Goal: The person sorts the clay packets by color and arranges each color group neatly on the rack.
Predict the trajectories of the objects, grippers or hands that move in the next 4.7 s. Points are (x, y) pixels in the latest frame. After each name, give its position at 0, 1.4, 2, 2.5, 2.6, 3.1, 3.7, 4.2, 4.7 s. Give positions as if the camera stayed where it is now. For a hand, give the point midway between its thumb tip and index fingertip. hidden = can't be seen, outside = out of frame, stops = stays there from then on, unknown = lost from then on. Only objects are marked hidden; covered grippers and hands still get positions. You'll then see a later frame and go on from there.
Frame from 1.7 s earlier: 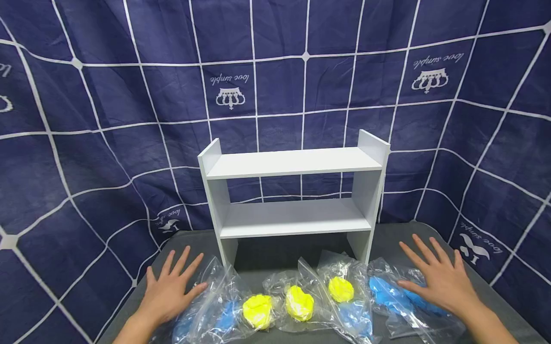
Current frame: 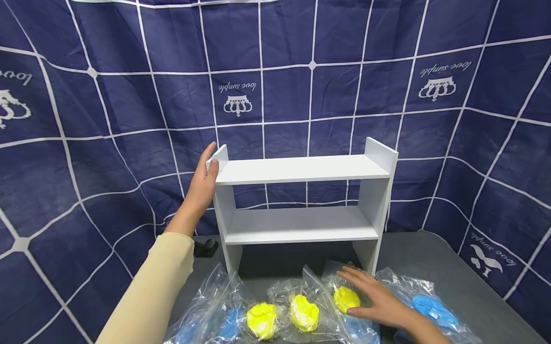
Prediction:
yellow clay packet: (346, 299) (346, 295) (350, 281) (358, 278) (358, 279) (353, 265) (345, 182) (344, 158) (339, 159)
right hand: (341, 297) (342, 298) (349, 279) (359, 262) (359, 260) (360, 242) (363, 161) (359, 137) (352, 149)

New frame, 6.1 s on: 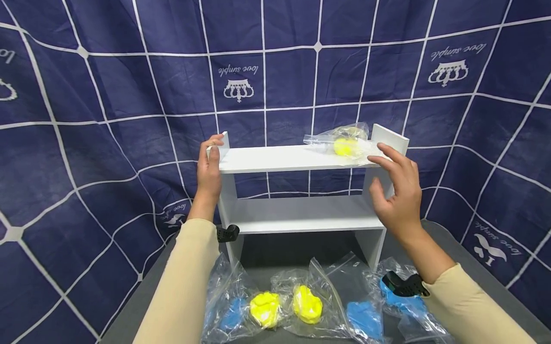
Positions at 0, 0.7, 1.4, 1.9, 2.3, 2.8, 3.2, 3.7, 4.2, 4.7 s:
yellow clay packet: (307, 304) (307, 304) (307, 304) (308, 305) (308, 305) (309, 307) (316, 299) (329, 282) (334, 259) (325, 213)
right hand: (375, 168) (309, 257) (298, 306) (298, 311) (299, 312) (302, 312) (309, 302) (325, 285) (335, 261) (329, 213)

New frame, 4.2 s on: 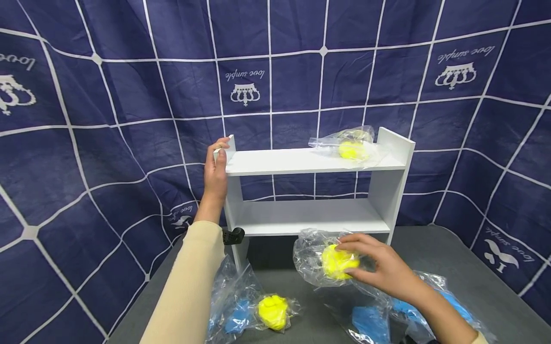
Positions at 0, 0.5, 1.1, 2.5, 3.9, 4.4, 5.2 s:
yellow clay packet: (339, 262) (330, 215) (306, 142) (318, 149) stops
right hand: (340, 264) (334, 215) (307, 139) (315, 140) (284, 259) (270, 298) (267, 324)

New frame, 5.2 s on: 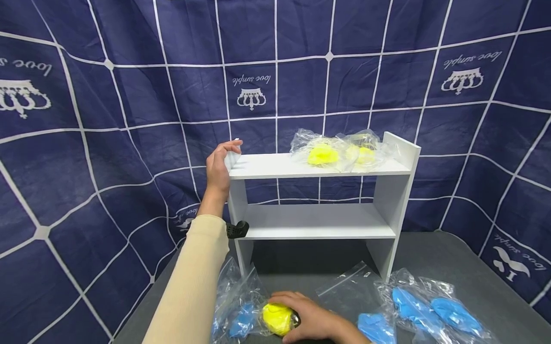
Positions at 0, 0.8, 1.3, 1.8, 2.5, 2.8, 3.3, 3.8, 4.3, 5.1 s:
yellow clay packet: (278, 318) (282, 316) (292, 301) (300, 280) (302, 219) (295, 175) (278, 147) (279, 155) (281, 156) (283, 156)
right hand: (271, 327) (275, 324) (287, 309) (298, 286) (303, 223) (294, 176) (277, 148) (278, 152) (278, 149) (297, 193)

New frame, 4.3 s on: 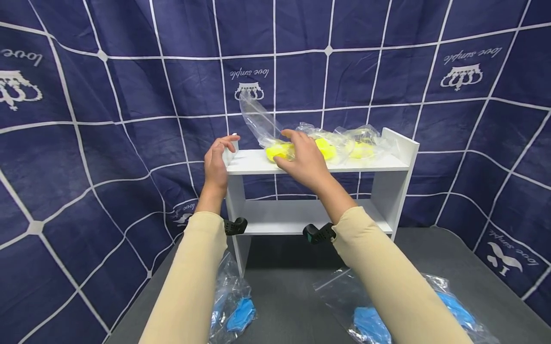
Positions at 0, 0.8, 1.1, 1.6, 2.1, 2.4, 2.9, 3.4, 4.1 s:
right hand: (276, 145) (295, 190) (312, 215) (332, 255) (359, 302) (366, 324) (367, 335) (365, 333) (360, 322)

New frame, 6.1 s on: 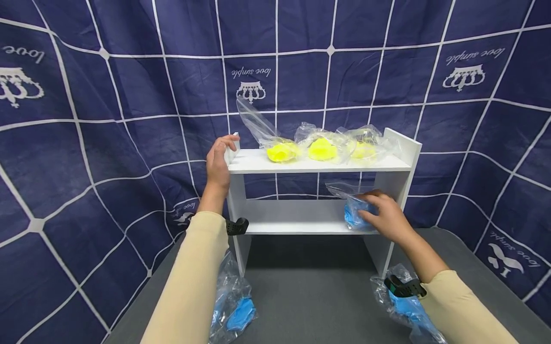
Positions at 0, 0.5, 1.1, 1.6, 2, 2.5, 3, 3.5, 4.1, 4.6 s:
blue clay packet: (449, 308) (449, 308) (449, 308) (449, 308) (449, 308) (449, 308) (449, 308) (445, 305) (446, 306) (447, 296)
right hand: (358, 207) (355, 207) (365, 208) (382, 227) (388, 245) (400, 267) (430, 295) (437, 308) (439, 310) (437, 298)

